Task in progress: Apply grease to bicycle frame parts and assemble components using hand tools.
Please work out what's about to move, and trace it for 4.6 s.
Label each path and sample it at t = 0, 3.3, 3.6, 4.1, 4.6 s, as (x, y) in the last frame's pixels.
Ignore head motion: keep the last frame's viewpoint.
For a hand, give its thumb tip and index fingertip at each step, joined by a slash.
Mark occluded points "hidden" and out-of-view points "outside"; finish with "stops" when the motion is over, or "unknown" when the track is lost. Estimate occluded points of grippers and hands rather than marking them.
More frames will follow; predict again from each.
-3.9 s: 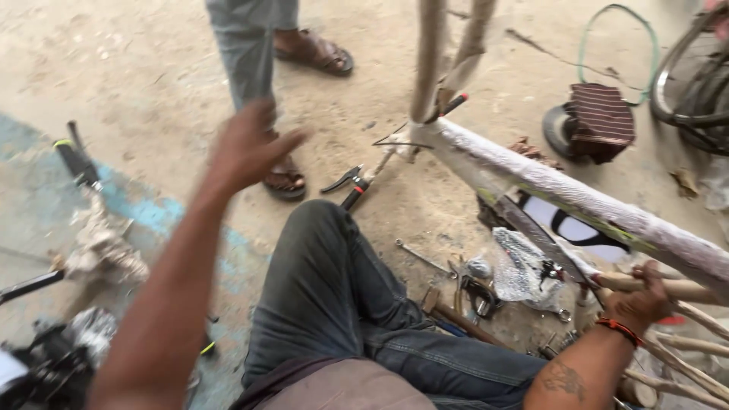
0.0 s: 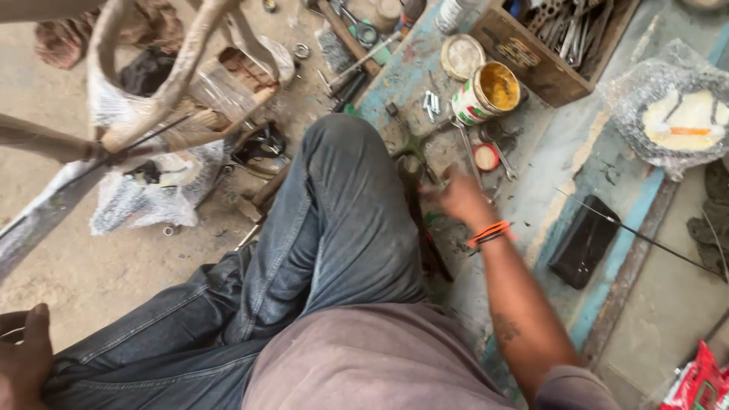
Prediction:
left hand: (43, 314)/(33, 324) (158, 275)/(143, 284) (139, 273)/(130, 282) (130, 275)/(121, 285) (123, 274)/(114, 283)
right hand: (427, 192)/(448, 174) outside outside outside outside

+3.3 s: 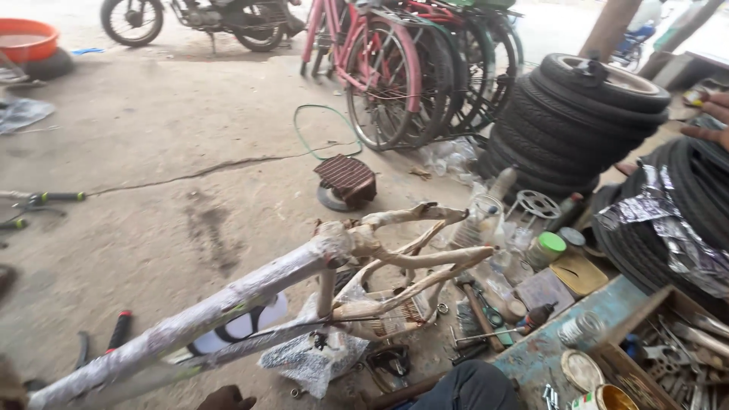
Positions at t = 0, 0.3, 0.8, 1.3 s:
left hand: (256, 401)/(237, 401) (255, 389)/(239, 393) (251, 386)/(234, 391) (253, 381)/(237, 386)
right hand: (723, 102)/(704, 100) (701, 103)/(691, 100) (688, 122)/(683, 109) (543, 241)/(545, 204)

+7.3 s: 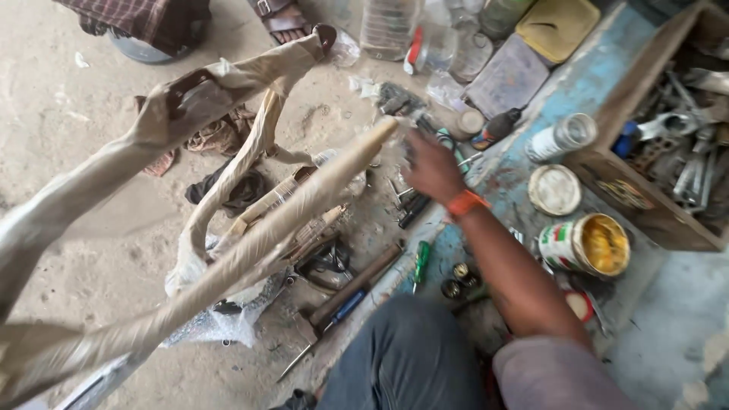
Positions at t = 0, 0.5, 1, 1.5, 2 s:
small dark metal bearing cup: hidden (499, 215) outside outside hidden
right hand: (406, 165)/(410, 145) (488, 220)/(496, 204) outside/(410, 404) outside/(352, 394) (485, 227)/(494, 211)

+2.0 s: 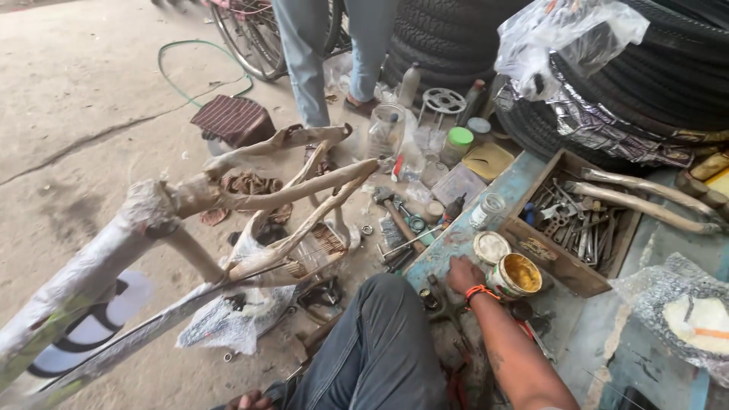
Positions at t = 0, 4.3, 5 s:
whitish plastic parts bag: (564, 40) hidden (180, 393)
right hand: (446, 275)/(452, 264) (545, 278)/(542, 262) (566, 128)/(594, 114)

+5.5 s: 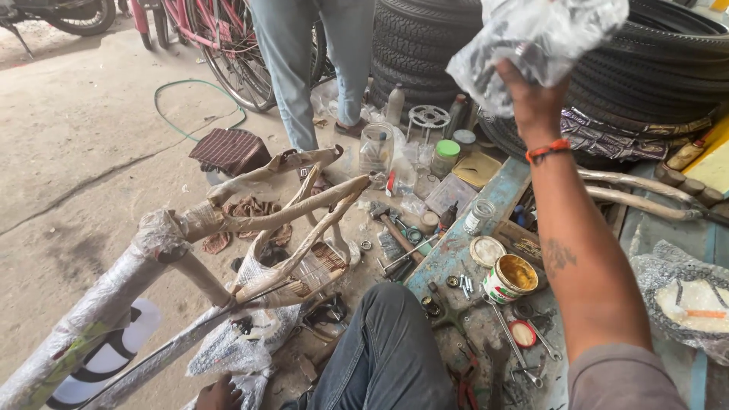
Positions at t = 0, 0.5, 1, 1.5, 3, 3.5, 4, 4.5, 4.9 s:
clear plastic bag of dark parts: (535, 43) (439, 220) (271, 349) (245, 356) (235, 386) (235, 386) (235, 386) hidden hidden
clear plastic bag with grey metal parts: hidden hidden hidden hidden hidden hidden (535, 33) (459, 169) (395, 299)
black ring part in small plastic bag: hidden hidden hidden hidden hidden hidden hidden (522, 136) (461, 288)
left hand: (227, 368)/(231, 378) (230, 365)/(231, 369) (221, 344)/(257, 334) (219, 361)/(200, 373) unknown
right hand: (502, 61)/(524, 38) (426, 204)/(419, 198) (255, 351)/(250, 344) (262, 353)/(279, 334) (367, 286)/(364, 274) (471, 222)/(475, 205) (642, 119)/(620, 124) (514, 172)/(500, 147) (417, 313)/(420, 270)

